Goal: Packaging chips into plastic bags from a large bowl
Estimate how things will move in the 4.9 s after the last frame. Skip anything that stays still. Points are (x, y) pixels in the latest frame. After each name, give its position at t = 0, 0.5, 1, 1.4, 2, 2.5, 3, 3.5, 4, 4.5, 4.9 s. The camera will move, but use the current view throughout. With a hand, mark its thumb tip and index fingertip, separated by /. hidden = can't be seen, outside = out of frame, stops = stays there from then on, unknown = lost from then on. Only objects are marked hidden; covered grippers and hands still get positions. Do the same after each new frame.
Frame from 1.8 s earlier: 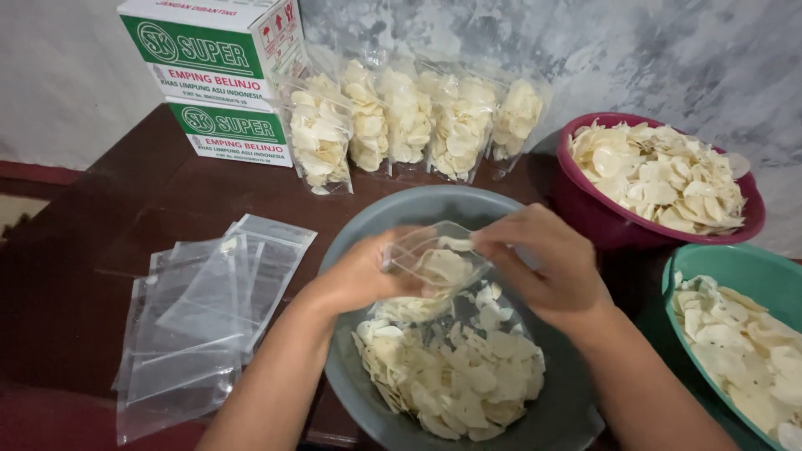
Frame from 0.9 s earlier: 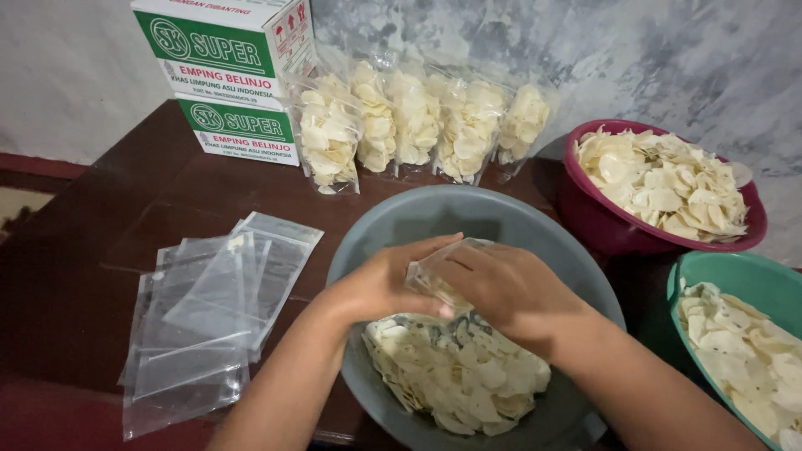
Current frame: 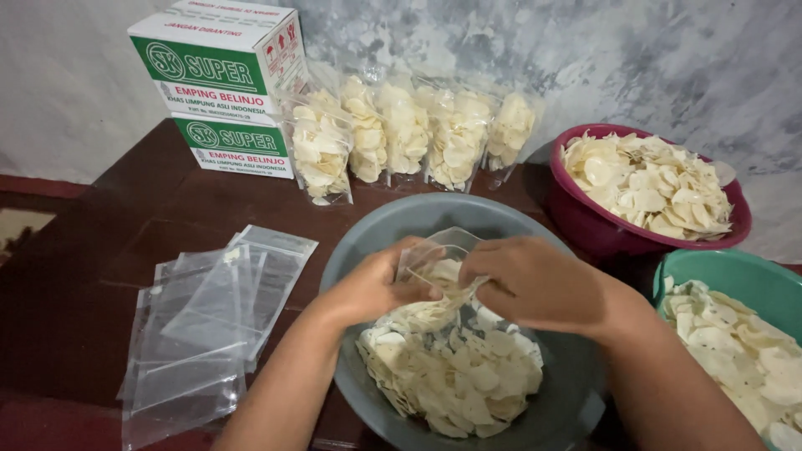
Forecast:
clear zip bag full of chips: (434, 283) (439, 278) (435, 281) (434, 283) (441, 291) (436, 293) (438, 294) (441, 298) (438, 297) (441, 300) (446, 297)
left hand: (440, 300)/(443, 255) (437, 283)/(437, 254) (419, 253)/(429, 230) (423, 263)/(420, 244) (416, 265)/(415, 255) (427, 268)/(427, 268) (429, 273)/(427, 273) (443, 291)/(434, 266) (436, 273)/(434, 267) (438, 271)/(437, 274) (432, 293)/(426, 256)
right hand: (478, 277)/(459, 281) (493, 260)/(474, 246) (473, 260)/(469, 254) (475, 264)/(468, 256) (477, 264)/(473, 261) (469, 279)/(463, 265) (476, 273)/(472, 267) (476, 274)/(473, 274) (471, 283)/(465, 265) (464, 278)/(460, 277) (473, 275)/(471, 269)

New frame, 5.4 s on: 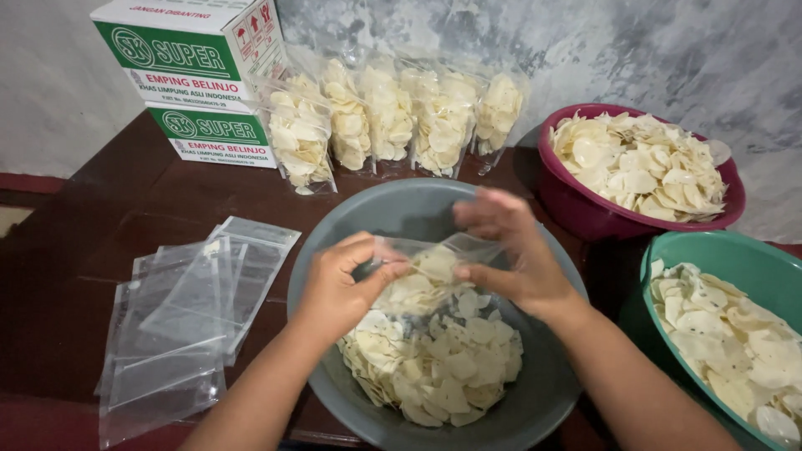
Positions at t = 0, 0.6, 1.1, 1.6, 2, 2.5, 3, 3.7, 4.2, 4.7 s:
left hand: (407, 268)/(403, 266) (425, 279)/(418, 281) (424, 284)/(421, 271) (401, 257)/(403, 254) (418, 279)/(412, 258) (418, 272)/(415, 261) (412, 269)/(409, 260) (414, 276)/(404, 236) (423, 288)/(422, 229) (413, 267)/(411, 251)
right hand: (452, 275)/(480, 185) (437, 286)/(443, 275) (441, 276)/(441, 276) (480, 273)/(462, 222) (452, 282)/(451, 253) (451, 276)/(449, 269) (450, 273)/(444, 266) (456, 265)/(454, 258) (446, 270)/(442, 266) (434, 269)/(434, 261)

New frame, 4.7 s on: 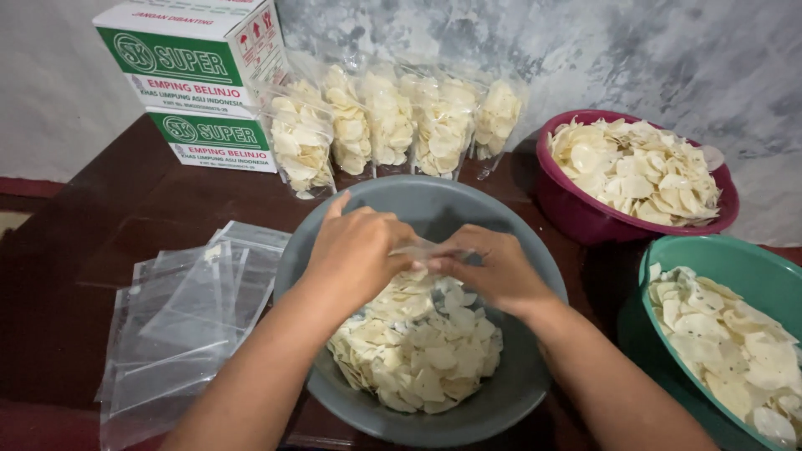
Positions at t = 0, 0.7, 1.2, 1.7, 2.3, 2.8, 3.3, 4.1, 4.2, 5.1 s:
clear zip bag full of chips: (411, 273) (423, 277) (418, 272) (419, 276) (421, 272) (430, 221) (431, 235) (416, 256) (417, 259) (424, 259)
left hand: (411, 266)/(410, 250) (419, 255)/(414, 252) (402, 256)/(407, 215) (406, 255)/(407, 244) (399, 240)/(412, 226) (348, 188)/(345, 170) (477, 327)/(444, 217) (421, 307)/(413, 242) (415, 308)/(417, 239) (454, 307)/(431, 241)
right hand: (432, 268)/(432, 260) (435, 259)/(435, 252) (444, 248)/(443, 246) (433, 258)/(432, 251) (438, 244)/(435, 219) (525, 202)/(476, 187) (450, 268)/(462, 216) (452, 295)/(447, 242) (455, 295)/(442, 245) (449, 287)/(452, 238)

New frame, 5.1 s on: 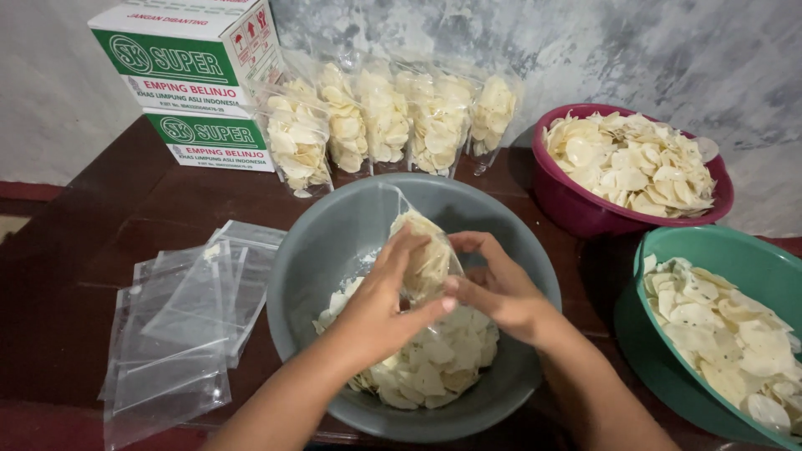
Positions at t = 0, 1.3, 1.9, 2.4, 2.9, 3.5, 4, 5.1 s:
clear zip bag full of chips: (421, 257) (466, 213) (500, 119) (494, 120) (477, 126) (468, 103) stops
clear plastic zip bag: (195, 293) (195, 293) (195, 293) (195, 293) (195, 293) (195, 293) (239, 242) (340, 88)
left hand: (452, 305)/(429, 239) (436, 317)/(486, 292) (335, 243)/(343, 197) (320, 253)/(361, 228) (336, 248)/(368, 221) (340, 213)/(352, 185) (281, 279)/(236, 235) (310, 124)/(323, 117)
right hand: (447, 284)/(450, 236) (489, 221)/(470, 210) (511, 136)/(524, 134) (498, 144)/(511, 143) (471, 157)/(495, 133) (535, 200)/(518, 184) (468, 344)/(444, 300) (423, 227)/(424, 214)

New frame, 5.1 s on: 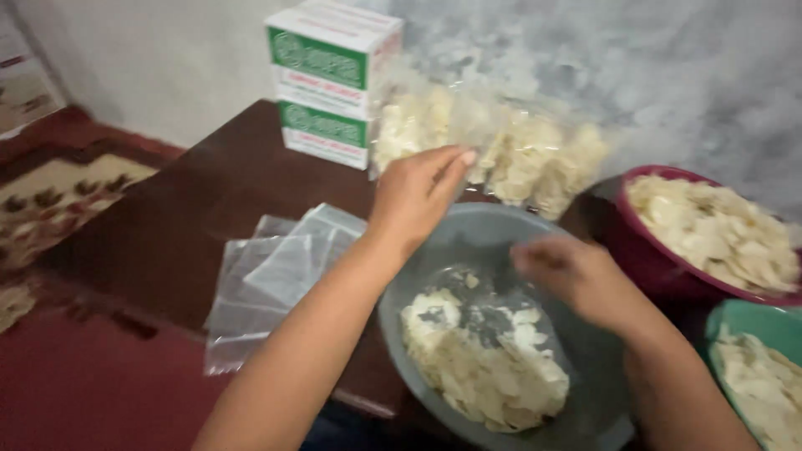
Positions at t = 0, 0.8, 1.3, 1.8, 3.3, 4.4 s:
clear plastic zip bag: (466, 132) (441, 220) (431, 237) (477, 239) (484, 229) (518, 206)
left hand: (464, 164)/(470, 159) (529, 257)/(509, 249) (524, 258)/(500, 252) (515, 253)/(538, 234) (534, 277)/(548, 197) (495, 235)/(486, 177)
right hand: (520, 272)/(520, 260) (528, 246)/(523, 224) (533, 253)/(517, 226) (546, 243)/(537, 228) (534, 247)/(514, 247) (540, 292)/(540, 310)

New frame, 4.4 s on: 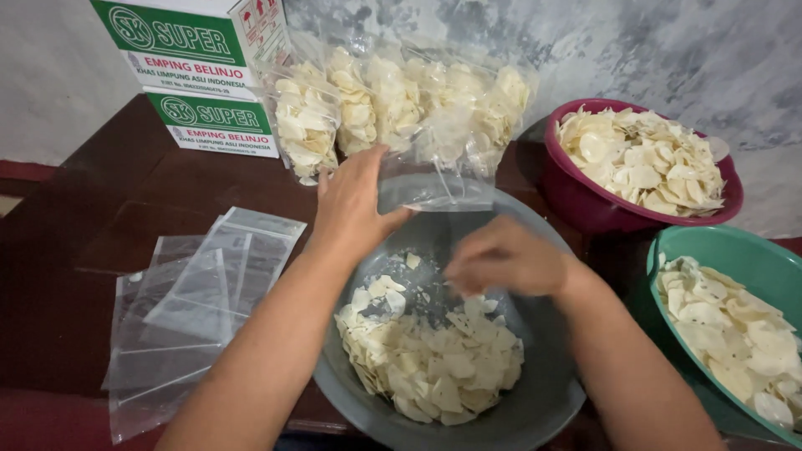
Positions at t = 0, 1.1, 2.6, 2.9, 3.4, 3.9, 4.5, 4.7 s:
clear plastic zip bag: (439, 169) (451, 188) (419, 250) (417, 251) (410, 255) (415, 262) stops
handful of pale chips: hidden hidden hidden (455, 278) (495, 209) (505, 198) (483, 213) (486, 215)
left hand: (409, 212)/(385, 147) (417, 226)/(404, 160) (408, 279)/(401, 221) (408, 280)/(398, 223) (413, 283)/(397, 227) stops
right hand: (456, 274)/(461, 293) (493, 345)/(449, 296) (453, 262)/(473, 276) (464, 294)/(455, 263) (489, 211)/(501, 161) (502, 191)/(528, 147) (475, 211)/(494, 174) (473, 213)/(496, 172)

